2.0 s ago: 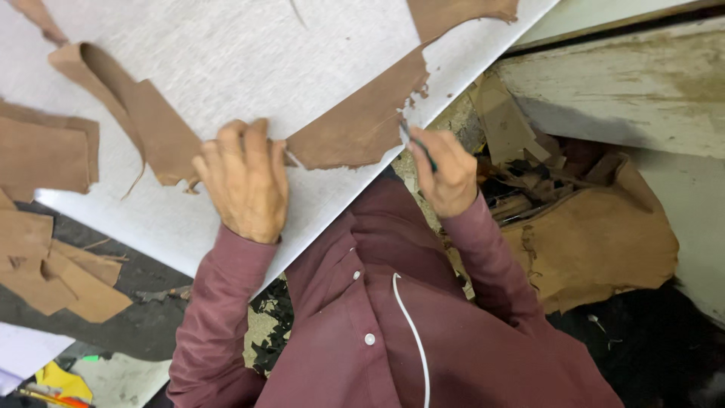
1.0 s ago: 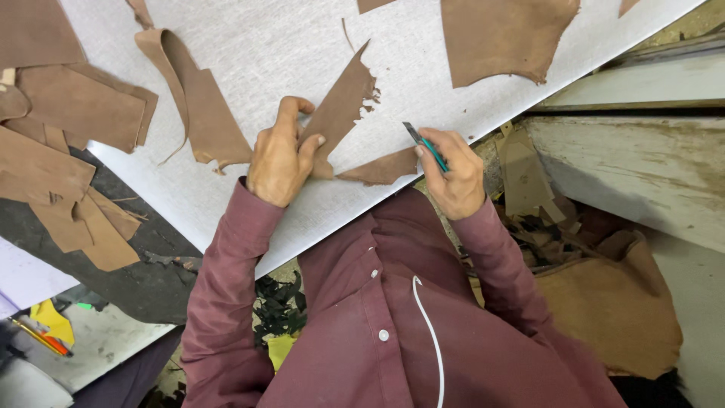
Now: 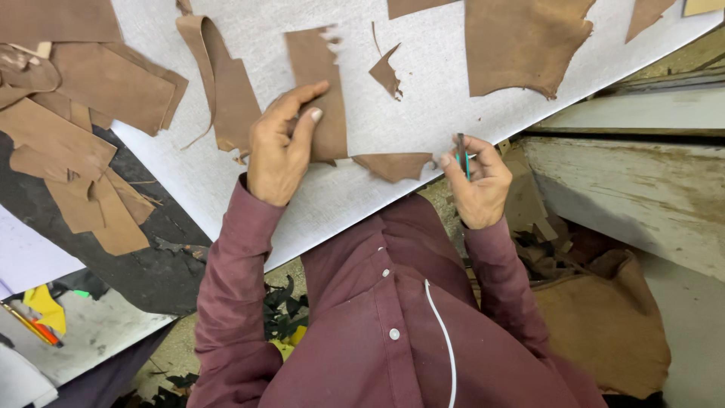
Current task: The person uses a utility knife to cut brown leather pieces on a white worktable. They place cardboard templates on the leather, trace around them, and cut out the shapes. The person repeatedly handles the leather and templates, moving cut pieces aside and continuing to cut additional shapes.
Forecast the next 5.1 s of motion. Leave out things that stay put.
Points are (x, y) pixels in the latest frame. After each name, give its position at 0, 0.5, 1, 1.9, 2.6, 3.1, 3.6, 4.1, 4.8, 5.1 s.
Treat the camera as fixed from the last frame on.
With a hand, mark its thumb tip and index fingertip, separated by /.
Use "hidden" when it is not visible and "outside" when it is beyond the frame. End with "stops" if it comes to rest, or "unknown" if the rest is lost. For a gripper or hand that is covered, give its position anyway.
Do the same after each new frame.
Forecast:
teal utility knife: (464, 160) (457, 204) (445, 179) (568, 137) (488, 189) (540, 75) (643, 88) outside (592, 95) (566, 96)
small brown leather strip: (317, 96) (246, 134) (114, 175) stops
scalloped brown leather scrap: (394, 165) (408, 200) (402, 182) hidden hidden hidden hidden hidden hidden hidden
large irregular brown leather sheet: (523, 43) (523, 43) (523, 43) (523, 43) (469, 67) (397, 102) (471, 147) outside (411, 108) (407, 112)
left hand: (319, 115)/(326, 86) (249, 141)/(223, 108) (118, 199)/(26, 194) (417, 179)/(405, 161) (375, 123)/(357, 103) (304, 155)/(242, 132) (353, 195)/(360, 177) (245, 59)/(228, 1) (383, 162)/(340, 130) (346, 164)/(315, 142)
right hand: (440, 159)/(451, 137) (428, 199)/(420, 194) (418, 171)/(415, 169) (540, 124)/(560, 99) (465, 186)/(471, 181) (512, 77)/(538, 59) (656, 37)/(646, 52) outside (560, 79)/(577, 56) (542, 71)/(561, 49)

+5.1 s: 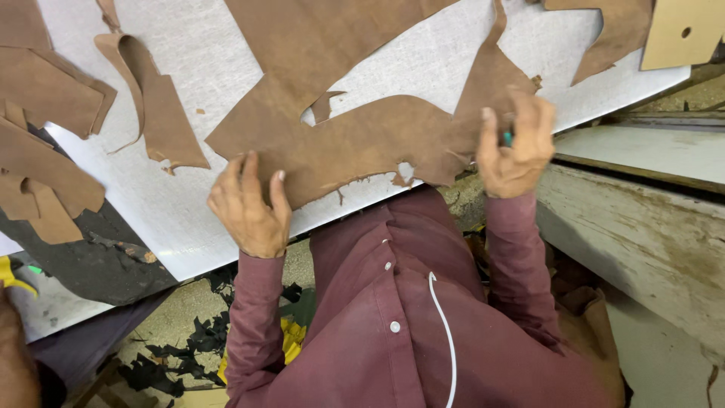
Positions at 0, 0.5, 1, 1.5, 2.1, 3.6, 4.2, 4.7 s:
teal utility knife: (507, 136) (442, 82) (533, 108) (563, 86) (488, 204) (597, 139) (708, 43) outside
small jagged leather scrap: (322, 107) (400, 62) hidden hidden hidden hidden hidden hidden
large irregular brown leather sheet: (312, 145) (300, 143) (296, 129) (311, 144) (302, 129) stops
large tapered cardboard template: (684, 31) (684, 31) (684, 31) (684, 31) (684, 31) (684, 31) outside outside
left hand: (291, 176)/(260, 153) (344, 185)/(281, 133) (397, 202)/(366, 134) (499, 189)/(478, 108) (325, 173)/(258, 135) (411, 270)/(398, 269) (492, 265)/(480, 246) (480, 271)/(476, 247)
right hand: (487, 107)/(505, 88) (434, 71)/(437, 71) (518, 99)/(531, 106) (553, 68)/(567, 61) (397, 179)/(417, 125) (586, 122)/(592, 109) (671, 35)/(682, 23) outside

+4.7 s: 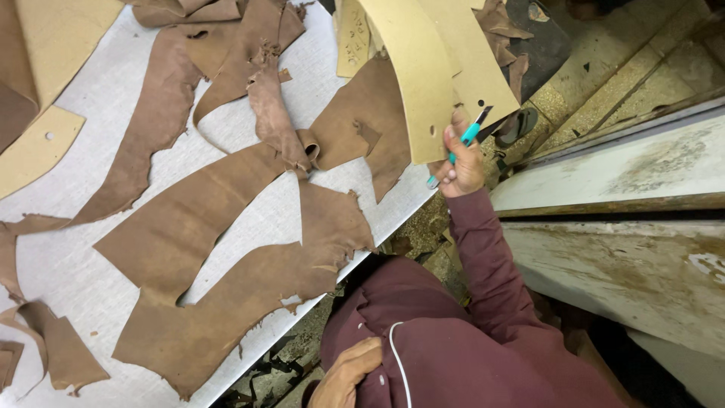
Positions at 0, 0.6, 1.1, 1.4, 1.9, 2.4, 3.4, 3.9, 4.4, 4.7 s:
teal utility knife: (464, 139) (420, 82) outside (488, 31) (443, 163) (402, 227) (314, 293) (314, 299) (339, 274) (253, 344)
large tapered cardboard template: (417, 57) (321, 148) stops
rectangular cardboard template with hole: hidden outside outside (445, 15) (384, 103) (315, 293) (228, 316) (229, 317) (235, 310) (240, 306)
left hand: (372, 386)/(379, 357) (366, 356)/(403, 337) (381, 289)/(383, 284) (380, 291)/(381, 285) (409, 245)/(382, 227) (272, 351)/(273, 337) (203, 385)/(192, 380) (203, 386)/(192, 381) outside/(162, 400) (201, 345)/(212, 320)
right hand: (445, 127)/(438, 106) (393, 82)/(395, 68) outside unknown

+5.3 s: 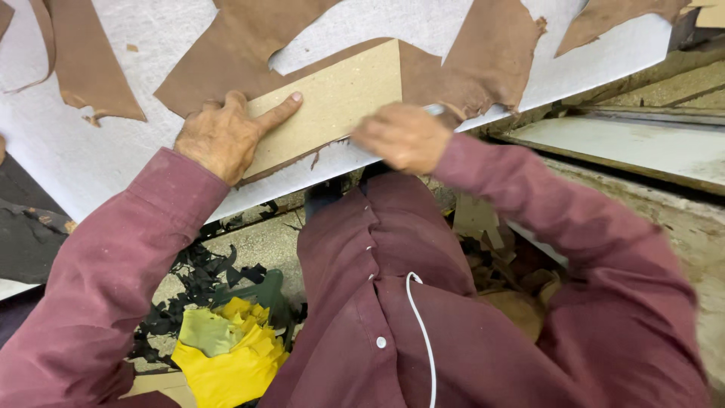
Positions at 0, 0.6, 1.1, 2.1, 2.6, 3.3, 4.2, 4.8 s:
teal utility knife: (428, 111) (409, 52) (413, 146) (328, 98) (516, 48) hidden (418, 178) (547, 123)
rectangular cardboard template with hole: (323, 104) (306, 102) (316, 100) (337, 101) (310, 110) (366, 101) (341, 104) (491, 38)
left hand: (252, 127)/(299, 102) (333, 116)/(363, 73) (346, 125)/(374, 71) (369, 216)/(335, 150) (345, 198)/(321, 136) (305, 105)/(359, 79) (311, 171)/(302, 105) (253, 130)/(212, 97)
right hand: (369, 133)/(353, 123) (410, 74)/(413, 51) (416, 164)/(416, 139) (274, 123)/(256, 109) (493, 47)/(493, 30) (263, 168)/(257, 151) (402, 163)/(426, 139) (534, 100)/(531, 100)

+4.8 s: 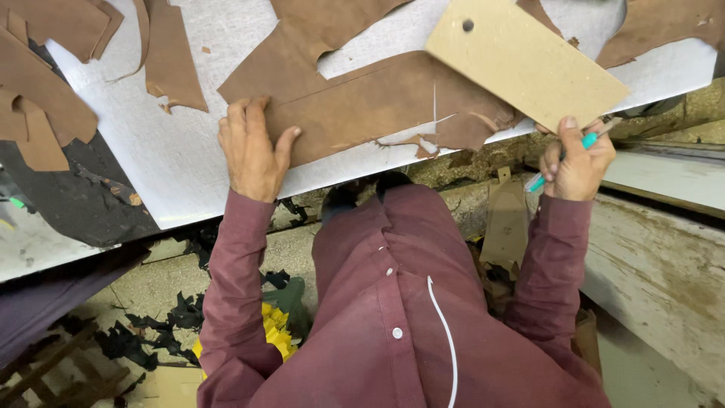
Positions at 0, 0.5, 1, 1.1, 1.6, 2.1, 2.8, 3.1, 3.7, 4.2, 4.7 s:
teal utility knife: (580, 145) (558, 138) (545, 192) (491, 189) (343, 147) (356, 152) (337, 204) (494, 118) (626, 129) (470, 49) (477, 52)
large irregular brown leather sheet: (300, 57) (300, 57) (300, 57) (300, 57) (300, 57) (300, 57) (300, 57) outside (333, 72) (339, 64) (343, 61)
rectangular cardboard template with hole: (527, 62) (526, 41) (535, 61) (442, 112) (260, 144) outside (33, 4) stops
rectangular brown leather panel: (351, 111) (372, 100) (254, 140) (247, 144) (225, 122) outside (12, 43) stops
ragged brown leather offcut: hidden hidden hidden hidden hidden hidden (502, 92) (518, 69) (558, 101) (607, 64) (607, 64)
left hand: (296, 132)/(266, 100) (325, 118)/(312, 103) (185, 152)/(177, 139) (172, 152)/(175, 143) (185, 156)/(179, 143) (34, 113)/(10, 92) (251, 152)/(237, 130) (275, 83)/(242, 59) (249, 159)/(210, 131) (429, 112)/(387, 35) (277, 131)/(208, 89)
right hand: (567, 122)/(565, 122) (559, 97)/(564, 94) (575, 157)/(565, 164) (490, 160)/(493, 177) (320, 139)/(323, 132) (330, 144)/(340, 129) (321, 202)/(318, 194) (479, 106)/(509, 89) (606, 116)/(612, 118) (462, 48)/(470, 10) (467, 48)/(480, 18)

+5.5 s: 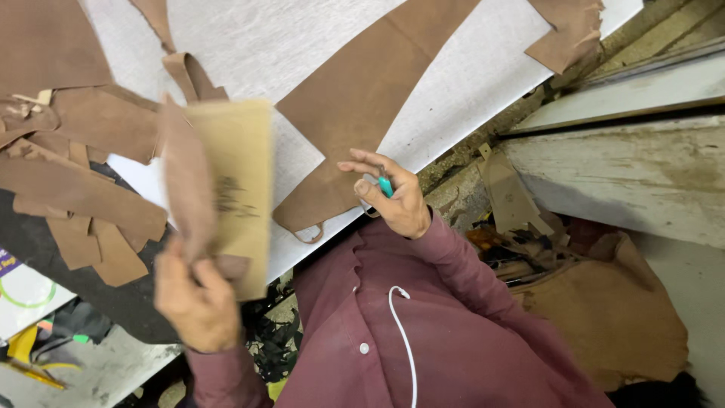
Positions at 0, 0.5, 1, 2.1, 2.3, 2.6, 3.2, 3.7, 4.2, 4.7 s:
teal utility knife: (384, 185) (457, 97) (455, 57) (454, 71) (454, 73) (454, 74) (446, 84) (450, 78) (445, 76) (427, 27)
rectangular cardboard template with hole: (232, 193) (368, 127) (371, 82) (359, 76) (359, 76) (357, 75) (357, 76) (357, 75) (359, 75) (353, 79)
rectangular brown leather panel: (187, 181) (229, 163) (212, 164) stops
left hand: (192, 257)/(176, 235) (196, 220)/(173, 195) (345, 161)/(315, 145) (309, 163)/(277, 147) (306, 167)/(269, 149) (313, 160)/(274, 144) (307, 163)/(274, 148) (310, 159)/(277, 143) (304, 161)/(278, 144) (402, 107)/(374, 69)
right hand: (363, 184)/(358, 156) (424, 103)/(424, 100) (432, 57)/(436, 58) (448, 67)/(436, 44) (449, 69)/(436, 48) (449, 70)/(433, 48) (448, 77)/(432, 51) (451, 75)/(433, 48) (445, 72)/(435, 44) (435, 35)/(432, 17)

